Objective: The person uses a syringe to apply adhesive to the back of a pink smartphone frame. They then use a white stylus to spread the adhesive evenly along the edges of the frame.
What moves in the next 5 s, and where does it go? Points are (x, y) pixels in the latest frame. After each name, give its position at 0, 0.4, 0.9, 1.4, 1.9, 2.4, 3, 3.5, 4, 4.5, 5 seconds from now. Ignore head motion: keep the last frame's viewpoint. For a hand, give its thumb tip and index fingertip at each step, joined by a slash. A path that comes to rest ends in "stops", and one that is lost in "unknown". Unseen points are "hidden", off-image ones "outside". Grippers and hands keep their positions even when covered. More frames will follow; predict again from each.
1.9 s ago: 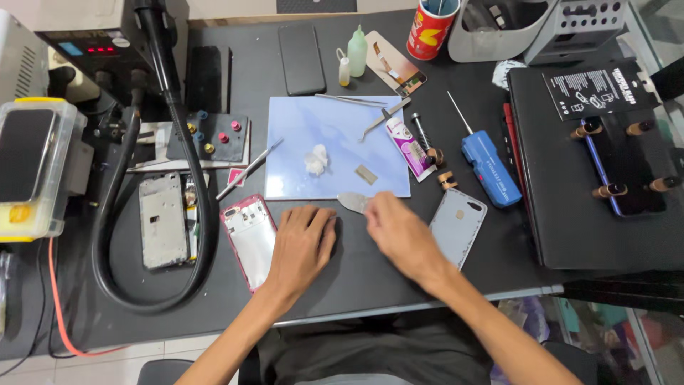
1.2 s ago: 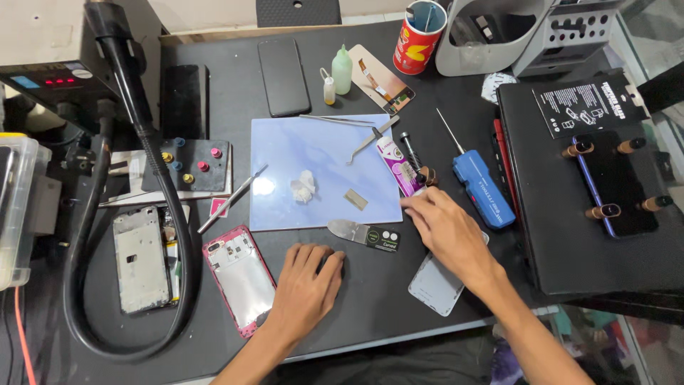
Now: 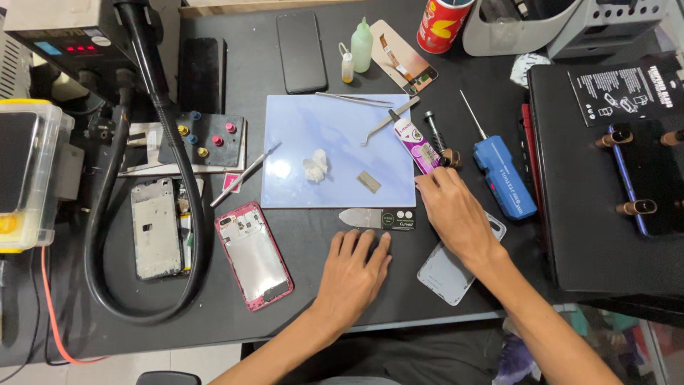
pink smartphone frame: (254, 256) (254, 256) (254, 256) (254, 256) (254, 256) (254, 256) (254, 256) (254, 256) (254, 256) (257, 238) (264, 248)
left hand: (387, 260)/(384, 234) (401, 245)/(396, 240) (402, 248)/(395, 248) (388, 239)/(377, 240) (400, 257)/(393, 255) (432, 290)/(455, 279) outside/(631, 383) (609, 384)/(606, 373) (477, 291)/(470, 280) (288, 261)/(278, 248) (241, 270)/(233, 259)
right hand: (422, 193)/(418, 182) (424, 193)/(427, 183) (433, 195)/(434, 187) (416, 203)/(427, 198) (498, 280)/(502, 271) (624, 371)/(623, 362) outside (673, 384)/(682, 376) (536, 304)/(534, 284) (319, 258)/(306, 241) (270, 259)/(273, 225)

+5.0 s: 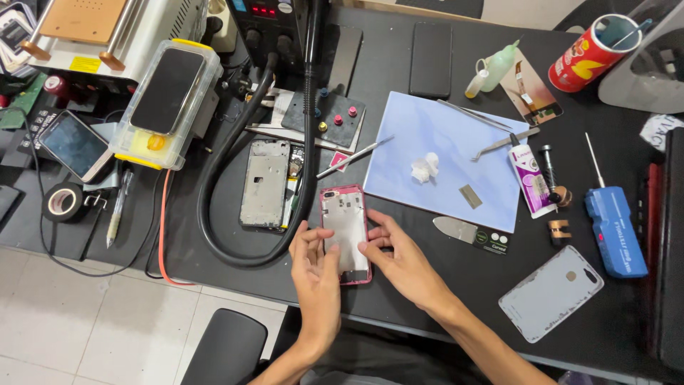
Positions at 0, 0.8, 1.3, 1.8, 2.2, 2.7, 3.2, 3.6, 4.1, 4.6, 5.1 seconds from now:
pink smartphone frame: (345, 235) (294, 216) (290, 221) (292, 222) (296, 224) (302, 221) (335, 230) (379, 248) (440, 237) (431, 236) (424, 240)
black and silver screwdriver: (549, 168) (549, 168) (549, 168) (549, 168) (549, 168) (549, 168) (549, 168) (549, 168) (553, 161) (594, 134) (510, 250)
left hand: (336, 249)/(330, 236) (278, 200)/(292, 198) (270, 203)/(281, 199) (274, 205)/(285, 202) (278, 208)/(289, 200) (288, 211)/(301, 195) (329, 216)/(349, 200) (383, 228)/(398, 212) (456, 225)/(460, 198) (442, 225)/(451, 211) (436, 237)/(447, 223)
right hand: (362, 247)/(368, 215) (403, 254)/(413, 212) (326, 260)/(338, 202) (334, 334)/(318, 283) (336, 244)/(321, 202) (350, 268)/(331, 234) (373, 267)/(361, 231) (415, 234)/(411, 221) (567, 175)/(580, 167) (574, 144)/(593, 139) (499, 251)/(509, 234)

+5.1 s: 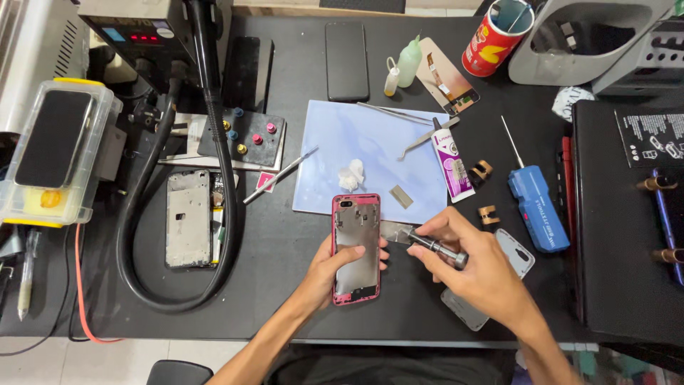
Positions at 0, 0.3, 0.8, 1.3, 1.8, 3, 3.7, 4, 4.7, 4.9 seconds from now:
pink smartphone frame: (356, 249) (356, 253) (357, 254) (354, 253) (369, 259) (368, 263) (376, 263) (383, 261) (378, 261) (376, 259)
black and silver screwdriver: (435, 247) (423, 247) (425, 245) (412, 240) (410, 246) (424, 233) (493, 233) (509, 247) (501, 233) (461, 244)
left hand: (361, 248)/(373, 229) (363, 254)/(373, 233) (364, 258)/(374, 234) (360, 252)/(374, 237) (379, 259)/(378, 223) (370, 249)/(396, 249) (381, 251)/(402, 249) (389, 249)/(408, 246) (383, 250)/(401, 241) (382, 250)/(398, 240)
right hand: (415, 256)/(423, 237) (409, 257)/(418, 238) (413, 249)/(417, 231) (380, 257)/(389, 248) (392, 249)/(396, 244) (404, 250)/(404, 257) (486, 253)/(500, 258) (499, 260)/(501, 258) (494, 249)/(513, 239) (457, 257)/(465, 234)

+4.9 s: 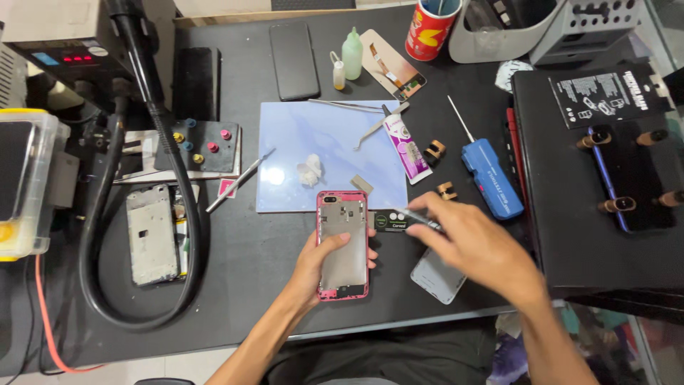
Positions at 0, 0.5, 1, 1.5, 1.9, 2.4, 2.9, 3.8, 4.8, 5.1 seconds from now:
pink smartphone frame: (342, 245) (343, 246) (348, 247) (347, 246) (349, 247) (350, 249) (357, 254) stops
black and silver screwdriver: (421, 219) (396, 231) (393, 229) (396, 232) (400, 235) (398, 236) (418, 234) (408, 245) (412, 242) (413, 242)
left hand: (345, 235)/(363, 224) (348, 242)/(360, 222) (356, 258)/(365, 224) (352, 266)/(368, 230) (352, 268)/(369, 230) (354, 267)/(370, 232) (355, 269)/(376, 234) stops
right hand: (413, 230)/(420, 208) (384, 241)/(396, 224) (395, 234)/(404, 229) (389, 240)/(403, 221) (386, 237)/(404, 220) (387, 248)/(400, 222) (401, 249)/(413, 226) (398, 256)/(400, 235) stops

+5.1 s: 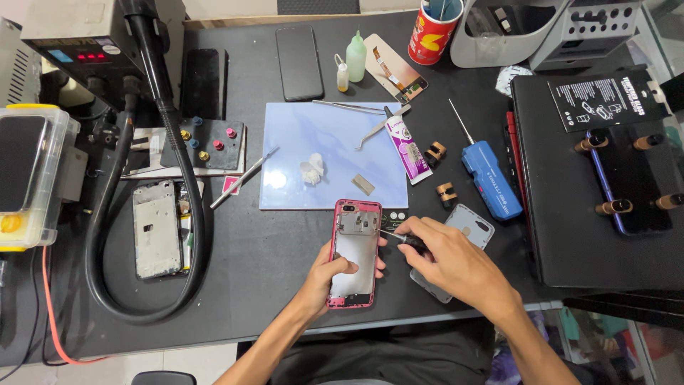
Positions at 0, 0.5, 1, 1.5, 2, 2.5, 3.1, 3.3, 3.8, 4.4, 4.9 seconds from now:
black and silver screwdriver: (411, 241) (410, 241) (408, 241) (407, 241) (408, 240) (407, 239) (399, 235) (396, 236) (392, 241) (397, 237) (447, 238)
right hand: (400, 251)/(401, 232) (398, 251)/(400, 232) (399, 252)/(399, 232) (399, 251)/(398, 230) (398, 251)/(398, 229) (397, 250)/(396, 229) (384, 244)/(390, 230) (384, 243)/(388, 230) (383, 251)/(390, 235) (388, 249)/(394, 237) (440, 254)/(442, 245)

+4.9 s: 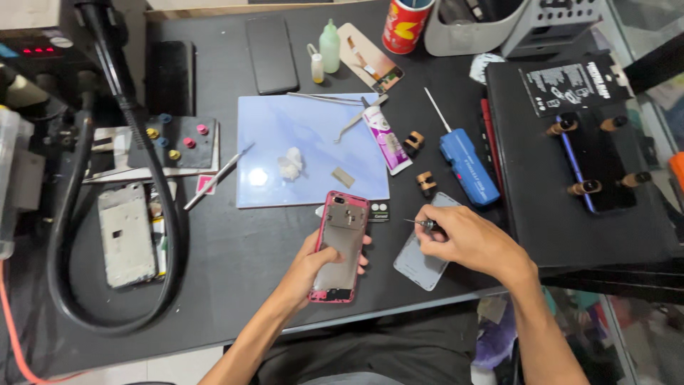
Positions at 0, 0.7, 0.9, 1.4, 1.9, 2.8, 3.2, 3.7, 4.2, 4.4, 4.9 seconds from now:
pink smartphone frame: (340, 247) (335, 249) (335, 249) (330, 242) (313, 234) (311, 238) (307, 238) (298, 235) (281, 237) stops
black and silver screwdriver: (430, 226) hidden hidden hidden (378, 208) (378, 226) (376, 232) stops
grey phone back cover: (430, 244) (438, 240) (437, 235) (433, 219) (428, 209) stops
left hand: (338, 256)/(360, 230) (334, 258)/(356, 231) (335, 259)/(356, 234) (328, 254)/(350, 224) (311, 244)/(336, 214) (312, 235)/(333, 223) (307, 235)/(327, 219) (298, 232)/(310, 211) (277, 231)/(273, 200) (262, 228)/(263, 199) (270, 227)/(265, 195)
right hand: (423, 242)/(424, 232) (434, 251)/(460, 217) (437, 255)/(452, 211) (440, 223)/(445, 180) (367, 226)/(374, 198) (377, 243)/(382, 219) (374, 253)/(375, 225) (349, 294)/(338, 273) (244, 163)/(217, 155) (216, 151)/(189, 152) (216, 166)/(204, 165)

